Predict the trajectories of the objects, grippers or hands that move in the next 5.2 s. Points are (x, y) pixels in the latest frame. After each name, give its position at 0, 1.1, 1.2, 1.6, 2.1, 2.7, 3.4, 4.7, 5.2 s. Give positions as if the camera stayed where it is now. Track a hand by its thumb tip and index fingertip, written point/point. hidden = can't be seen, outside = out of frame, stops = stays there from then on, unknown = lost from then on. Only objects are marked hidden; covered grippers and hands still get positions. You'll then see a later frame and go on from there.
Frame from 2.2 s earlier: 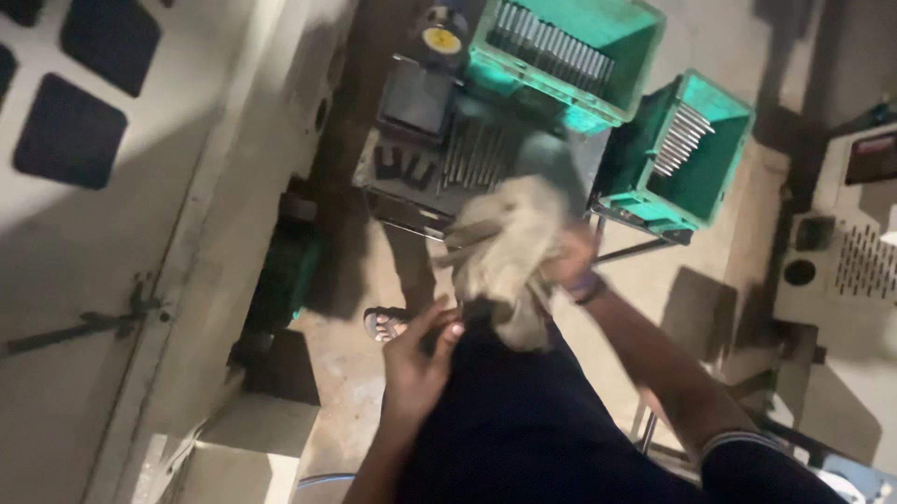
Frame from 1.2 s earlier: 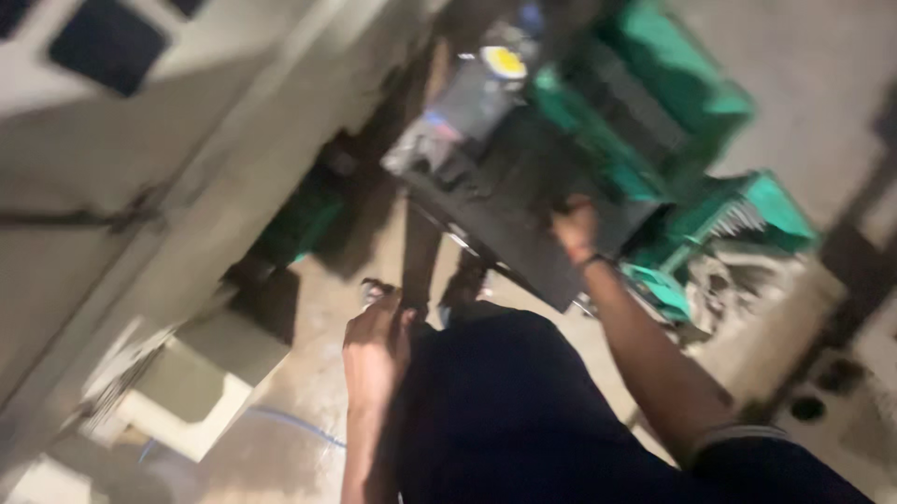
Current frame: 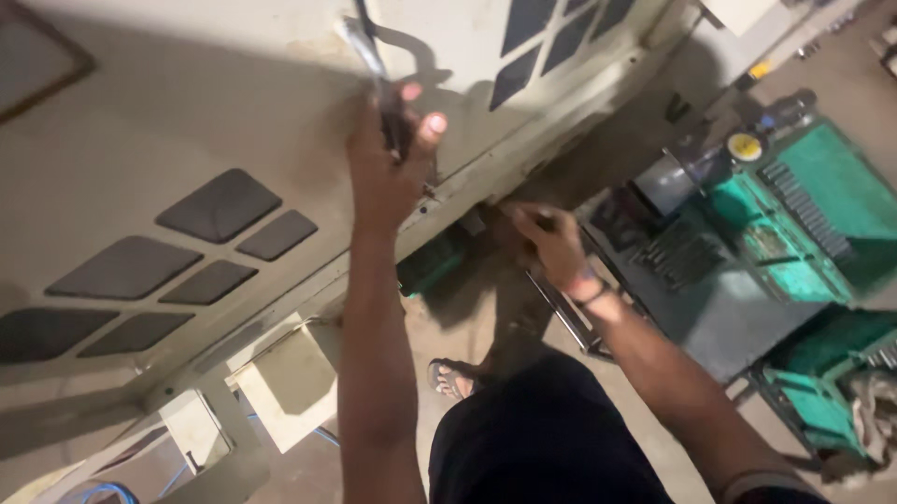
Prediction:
cream sliding machine door with chrome handle: (133, 168) (56, 187) (56, 181) (72, 163) (17, 181) (22, 193) (21, 197) (8, 210) (8, 206)
left hand: (440, 122)/(415, 96) (435, 88)/(413, 91) (433, 86)/(412, 90) (429, 80)/(413, 92) (427, 78)/(413, 95) (431, 77)/(416, 92) (426, 77)/(409, 91) stops
right hand: (522, 216)/(513, 216) (419, 127)/(409, 143) (423, 124)/(409, 137) (426, 116)/(421, 132) (414, 126)/(417, 155) (414, 122)/(419, 154) (415, 124)/(412, 149) (408, 128)/(412, 158) (410, 126)/(413, 161)

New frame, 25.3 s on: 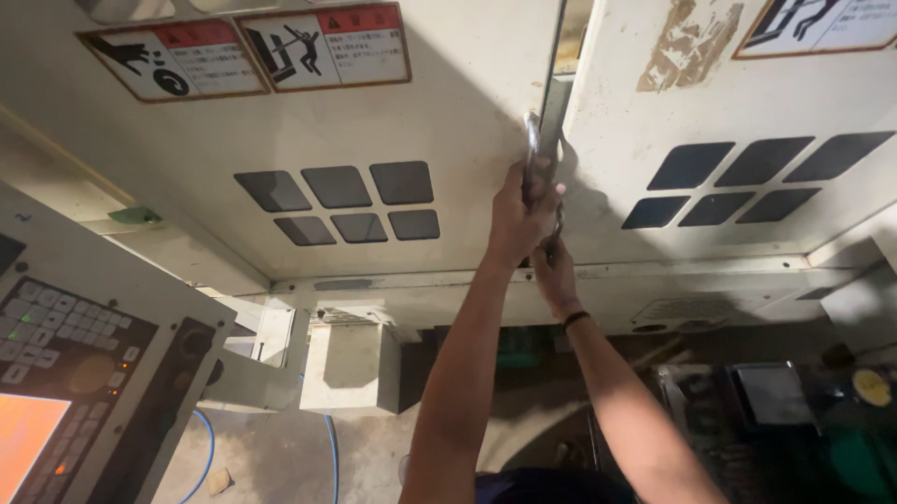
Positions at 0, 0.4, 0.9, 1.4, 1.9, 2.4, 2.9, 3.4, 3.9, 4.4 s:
cream sliding machine door with chrome handle: (322, 126) (320, 124) (322, 123) (317, 119) (309, 122) stops
left hand: (559, 188)/(544, 165) (558, 189)/(539, 162) (560, 189)/(541, 162) (560, 184)/(543, 162) (552, 179)/(534, 156) (551, 181)/(535, 159) (540, 184)/(532, 160) (548, 183)/(533, 161) stops

